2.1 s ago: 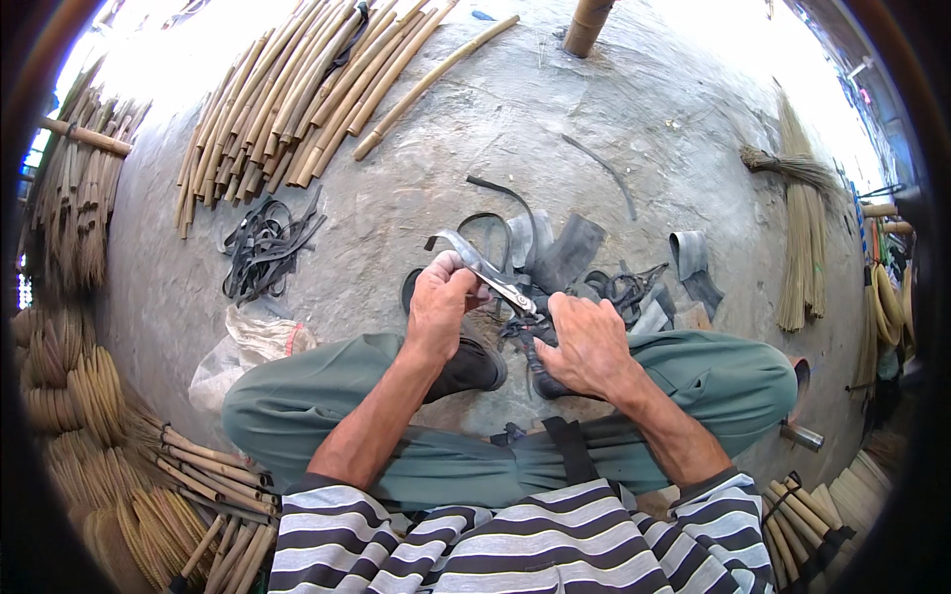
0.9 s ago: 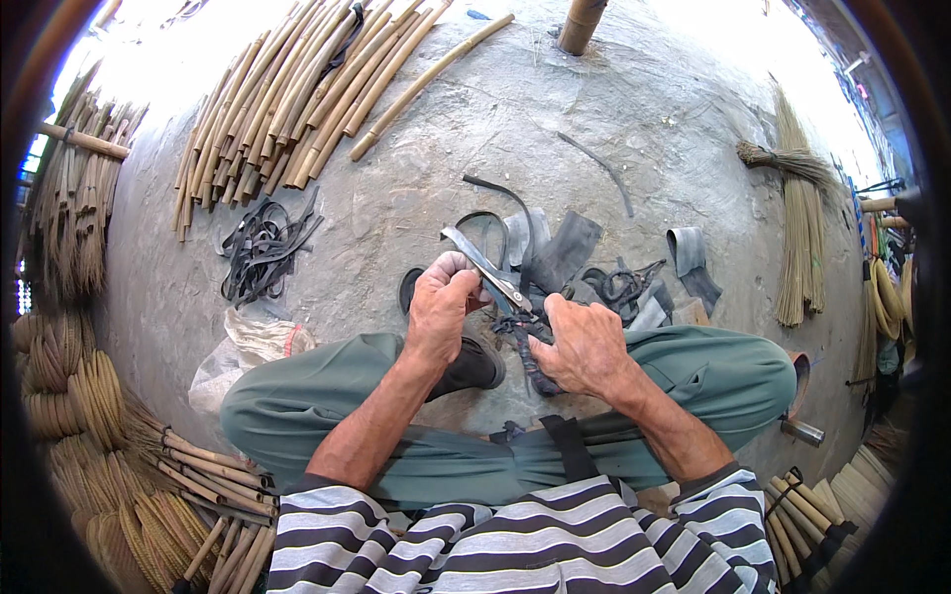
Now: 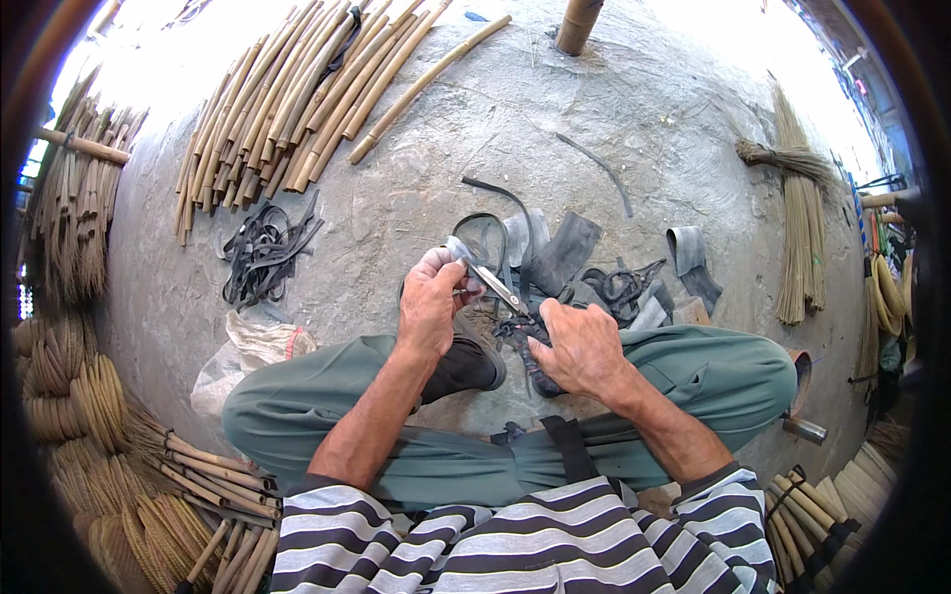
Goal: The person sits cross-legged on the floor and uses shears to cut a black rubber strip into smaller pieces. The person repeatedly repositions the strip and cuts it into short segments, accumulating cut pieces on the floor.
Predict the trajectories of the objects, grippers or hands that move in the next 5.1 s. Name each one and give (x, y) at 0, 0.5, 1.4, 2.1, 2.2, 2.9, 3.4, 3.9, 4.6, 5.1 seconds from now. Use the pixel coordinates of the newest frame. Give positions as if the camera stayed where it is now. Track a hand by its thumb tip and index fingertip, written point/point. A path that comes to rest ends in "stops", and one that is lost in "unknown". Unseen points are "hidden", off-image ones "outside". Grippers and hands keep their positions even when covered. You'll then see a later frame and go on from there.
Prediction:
shears with wrapped handles: (519, 306) (522, 303) (518, 302) (527, 299) (528, 299) (528, 285) (530, 293) stops
long narrow rubber strip: (467, 255) (470, 254) (459, 247) (461, 237) (460, 236) (469, 225) (463, 230) stops
left hand: (461, 260)/(468, 259) (478, 277)/(487, 277) (464, 261)/(469, 259) (477, 265)/(487, 268) (475, 262)/(484, 265) (488, 264)/(500, 261) (485, 265)/(495, 266) (489, 277)/(501, 271) (475, 266)/(483, 263) (482, 277)/(494, 274)
right hand: (529, 345)/(554, 327) (527, 346)/(554, 320) (532, 342)/(556, 325) (537, 337)/(562, 321) (537, 339)/(562, 323) (537, 328)/(562, 306) (538, 333)/(565, 320) (535, 337)/(559, 310) (533, 341)/(561, 325) (533, 339)/(557, 317)

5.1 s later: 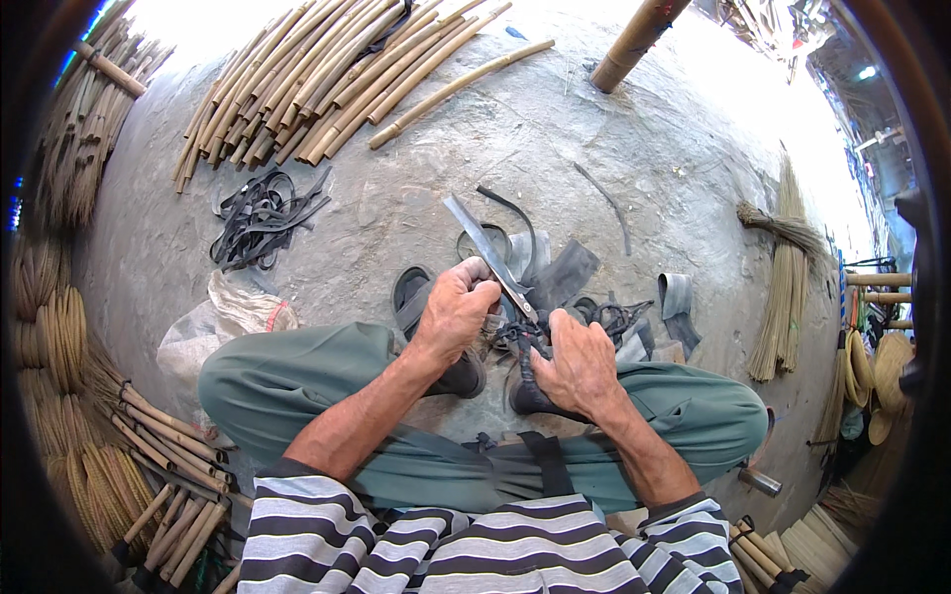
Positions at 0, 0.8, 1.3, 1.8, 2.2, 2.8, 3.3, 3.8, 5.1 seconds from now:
long narrow rubber strip: (480, 242) (478, 248) (466, 246) (482, 252) (477, 255) (479, 258) (488, 268) (487, 271) (502, 287)

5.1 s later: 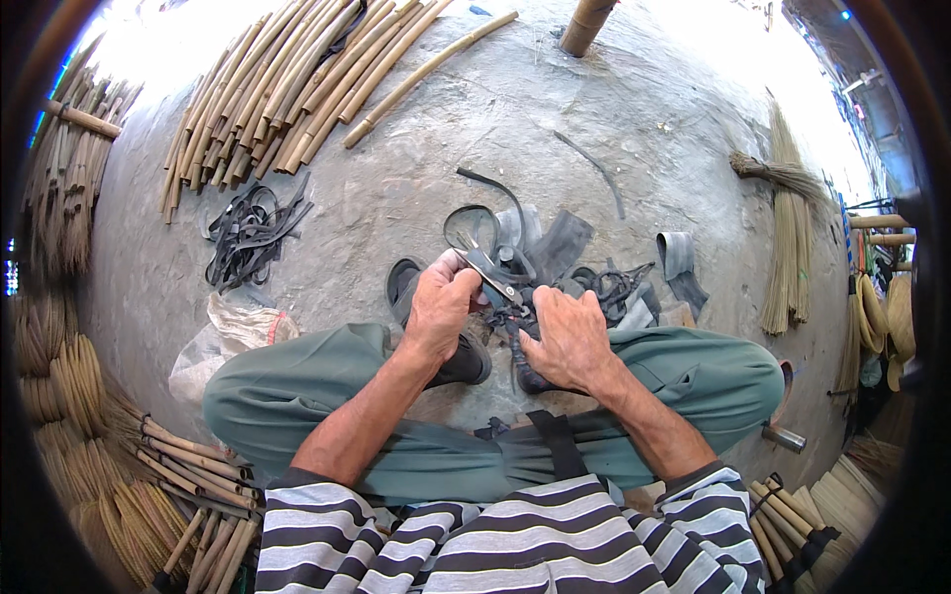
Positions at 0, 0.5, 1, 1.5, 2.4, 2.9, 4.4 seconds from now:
shears with wrapped handles: (514, 297) (515, 301) (512, 306) (511, 302) (655, 233) (743, 237) (759, 241)
wide dark rubber sheet: (559, 248) (559, 248) (559, 248) (559, 248) (559, 248) (559, 248) (617, 200)
left hand: (477, 269)/(484, 268) (472, 265)/(478, 263) (473, 269)/(479, 267) (472, 266)/(477, 268) (273, 447)/(168, 347) (613, 586)/outside (618, 200)/(608, 199)
right hand: (519, 332)/(543, 311) (521, 336)/(547, 324) (519, 340)/(546, 331) (517, 336)/(543, 328) (647, 239)/(632, 278) (752, 226)/(731, 237) (732, 236)/(719, 246)

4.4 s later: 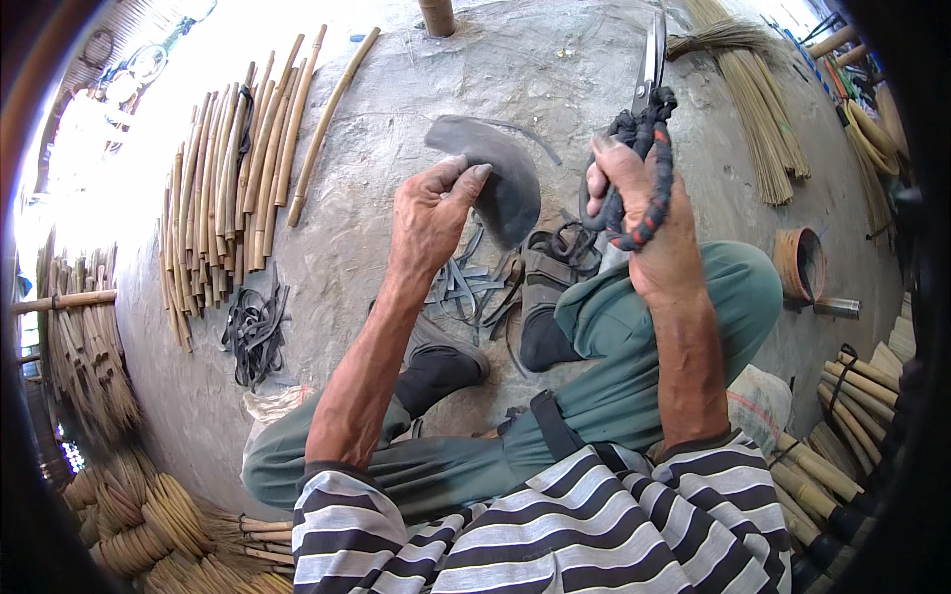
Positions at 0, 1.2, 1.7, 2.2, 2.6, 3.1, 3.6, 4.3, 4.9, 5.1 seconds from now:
shears with wrapped handles: (645, 131) (518, 208) (477, 246) (469, 277) (463, 302) (448, 307) (443, 303) (446, 305) (448, 303) (447, 294)
wide dark rubber sheet: (495, 168) (440, 283) (379, 264) (375, 267) (338, 282) (349, 279) (369, 282) (371, 284) (376, 283) (388, 286)
left hand: (483, 172)/(483, 173) (434, 287)/(452, 271) (384, 264)/(394, 257) (373, 265)/(383, 259) (332, 284)/(334, 269) (357, 283)/(351, 267) (377, 293)/(376, 282) (377, 291)/(379, 283) (395, 296)/(391, 279) (414, 303)/(410, 283)
right hand: (602, 145)/(599, 163) (510, 228)/(509, 235) (474, 261)/(487, 276) (457, 289)/(482, 288) (456, 335)/(481, 307) (472, 343)/(478, 312) (465, 342)/(477, 309) (468, 342)/(486, 314) (469, 341)/(485, 311) (467, 327)/(480, 297)

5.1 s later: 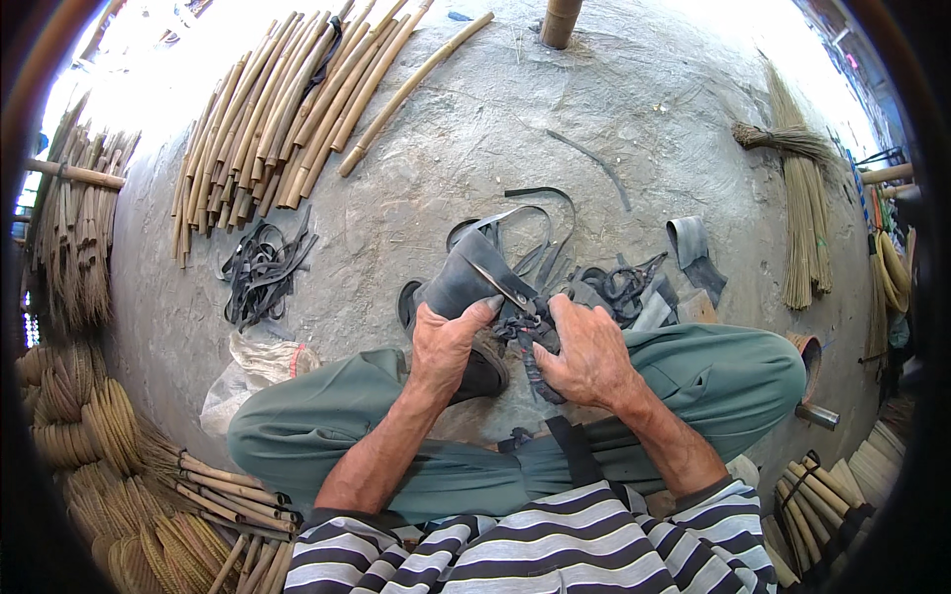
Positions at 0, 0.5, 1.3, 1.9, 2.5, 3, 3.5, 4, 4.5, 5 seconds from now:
left hand: (495, 304)/(494, 282) (474, 287)/(474, 264) (499, 306)/(498, 281) (493, 305)/(488, 280) (481, 309)/(479, 279) (484, 300)/(481, 276) (488, 301)/(482, 268) (473, 284)/(474, 262) (476, 289)/(475, 265) (487, 296)/(488, 275)

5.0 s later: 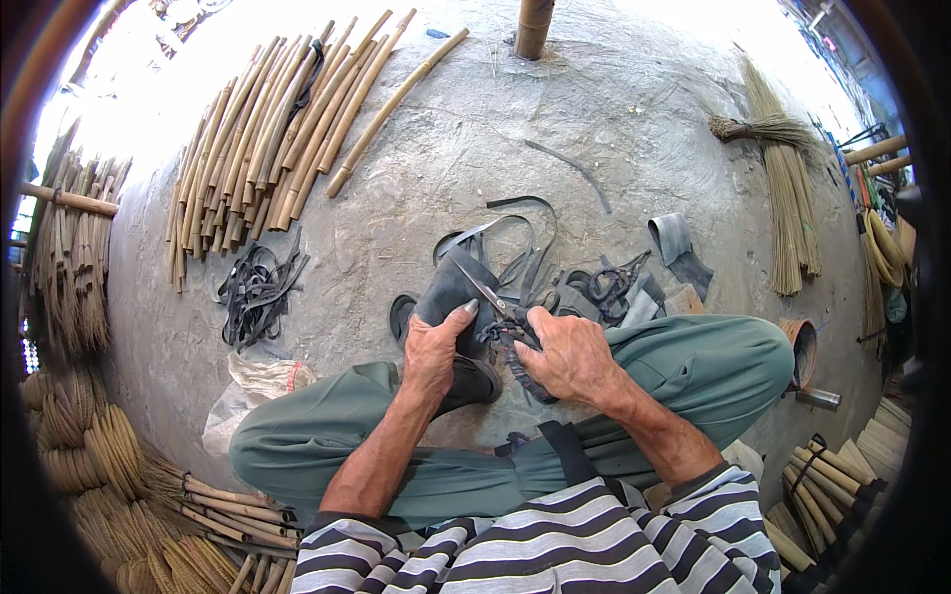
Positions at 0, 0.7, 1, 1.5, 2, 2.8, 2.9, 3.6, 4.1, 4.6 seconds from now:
wide dark rubber sheet: (455, 290) (453, 290) (448, 285) (451, 287) (450, 284) (446, 281) (444, 277) (437, 279) (441, 281) (444, 277)
left hand: (471, 303)/(470, 283) (469, 306)/(470, 282) (464, 299)/(463, 279) (470, 301)/(471, 282) (461, 296)/(462, 276) (453, 292)/(457, 273) (460, 297)/(460, 280) (455, 290)/(455, 274) (461, 299)/(463, 282) (466, 299)/(466, 281)

